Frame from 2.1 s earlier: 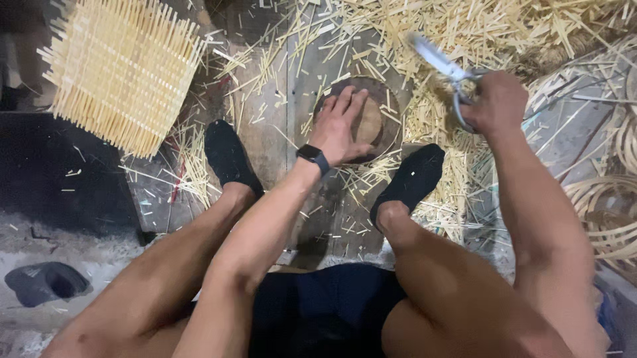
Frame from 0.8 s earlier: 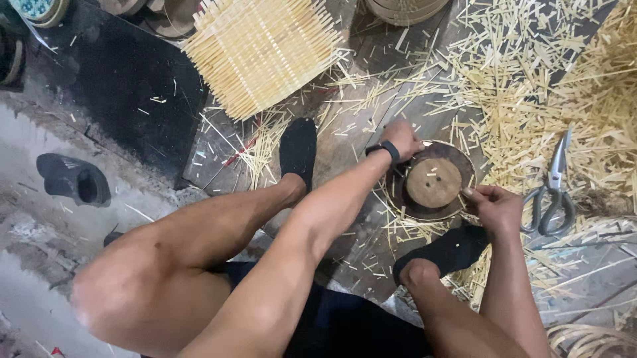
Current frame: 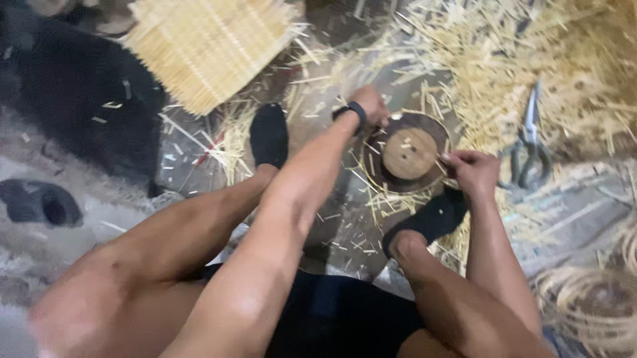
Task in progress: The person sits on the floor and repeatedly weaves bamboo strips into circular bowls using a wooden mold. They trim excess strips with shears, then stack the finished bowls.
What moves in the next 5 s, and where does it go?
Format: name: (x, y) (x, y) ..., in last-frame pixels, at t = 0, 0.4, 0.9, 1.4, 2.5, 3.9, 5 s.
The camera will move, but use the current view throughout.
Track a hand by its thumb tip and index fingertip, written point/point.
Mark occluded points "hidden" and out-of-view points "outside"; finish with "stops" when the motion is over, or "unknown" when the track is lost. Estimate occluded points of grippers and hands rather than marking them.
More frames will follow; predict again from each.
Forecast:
round wooden mold: (408, 153) (403, 158) (407, 155) (405, 148) (399, 144) (405, 142) (509, 188)
woven bamboo bowl: (406, 154) (403, 159) (408, 158) (406, 152) (405, 153) (410, 136) (418, 98)
left hand: (387, 116)/(384, 115) (374, 128)/(366, 129) (364, 154)/(363, 156) (370, 167)/(364, 167) (387, 106)/(377, 104) (381, 127)/(380, 125) (391, 145)/(407, 132)
right hand: (446, 156)/(451, 157) (438, 166)/(442, 175) (444, 171)/(444, 176) (435, 172)/(440, 174) (390, 178)/(411, 135) (404, 147)/(438, 135) (489, 184)/(555, 176)

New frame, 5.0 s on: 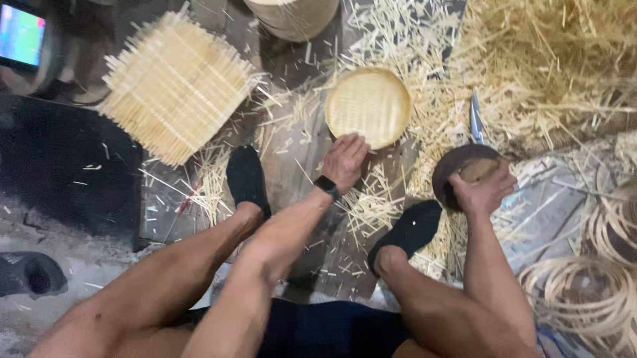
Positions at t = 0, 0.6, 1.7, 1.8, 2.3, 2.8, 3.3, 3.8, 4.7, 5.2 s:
round wooden mold: (469, 176) (462, 171) (367, 157) (372, 157) (371, 155) (371, 155) hidden hidden hidden hidden
woven bamboo bowl: (368, 108) outside outside stops
square woven bamboo mat: (179, 89) (179, 89) (179, 89) (179, 89) (73, 129) (368, 152) (373, 154) (375, 153) (374, 142) (374, 142)
square woven bamboo mat: hidden hidden hidden hidden (176, 81) (223, 82) stops
bunch of coiled bamboo strips: (579, 303) (579, 303) (579, 303) (579, 303) (579, 303) (579, 303) (579, 303) (579, 303) (579, 303) outside
left hand: (357, 154)/(368, 140) (279, 9)/outside (313, 125)/(305, 112) (254, 117)/(241, 104) (161, 90)/(150, 78) (358, 203)/(369, 190) (329, 153)/(323, 145) (351, 174)/(335, 163) (346, 185)/(346, 186) (360, 216)/(358, 212)
right hand: (451, 176)/(504, 158) (449, 173)/(498, 154) (399, 160)/(398, 159) (411, 165)/(404, 175) (421, 173)/(414, 173) (422, 161)/(415, 155) (406, 171)/(410, 159) (402, 166)/(409, 156) (501, 167)/(538, 169) (524, 234)/(584, 259)

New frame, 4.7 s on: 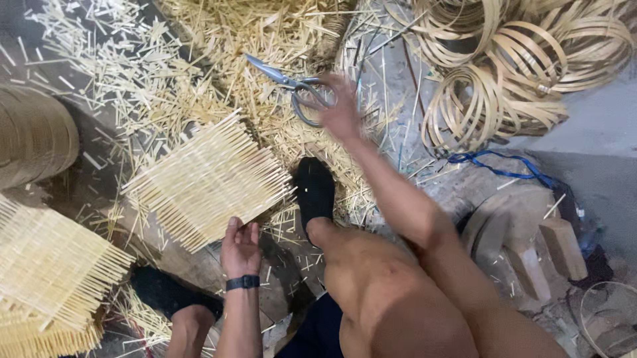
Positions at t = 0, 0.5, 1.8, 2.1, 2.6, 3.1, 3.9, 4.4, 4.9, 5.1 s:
bamboo strip hoop: hidden hidden (402, 63) (431, 43) (229, 181) (218, 215) (248, 236) (184, 207) (184, 216) (188, 213)
bunch of coiled bamboo strips: (488, 104) (463, 98) (401, 87) (372, 80) (345, 95) stops
left hand: (233, 223)/(235, 224) (270, 230)/(267, 227) (289, 229)/(288, 226) (274, 217)/(275, 213) (115, 173)/(151, 167) (159, 204)/(177, 193) (146, 194)/(203, 207) (101, 214)/(126, 214) (121, 206)/(133, 223) (119, 200)/(125, 224)
right hand: (304, 101)/(327, 75) (372, 122)/(416, 99) (383, 95)/(381, 92) (463, 45)/(444, 63) (220, 63)/(222, 89) (170, 182)/(162, 174) (182, 218)/(176, 214) (174, 131)/(196, 155) (171, 153)/(208, 167) (178, 154)/(214, 159)

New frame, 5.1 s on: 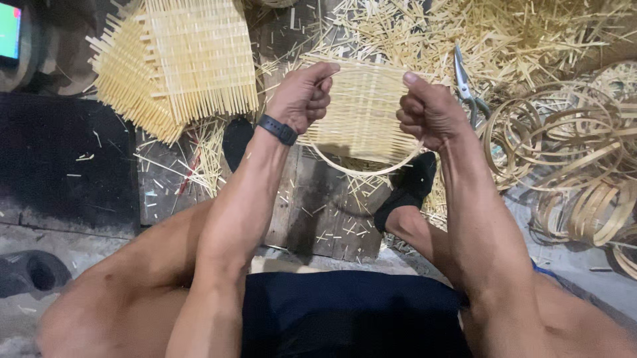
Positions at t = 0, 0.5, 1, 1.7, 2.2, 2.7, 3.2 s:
bamboo strip hoop: (364, 119) (365, 108) (363, 106) (369, 114) stops
left hand: (337, 62)/(321, 83) (323, 98)/(319, 99) (323, 99)/(319, 94) (324, 105)/(323, 102) (327, 101)/(327, 96) (371, 85)/(372, 83) (372, 82)/(374, 76)
right hand: (411, 73)/(424, 101) (405, 104)/(412, 97) (401, 109)/(407, 105) (404, 116)/(410, 113) (393, 119)/(414, 107) (350, 161)/(342, 124) (338, 165)/(341, 128)

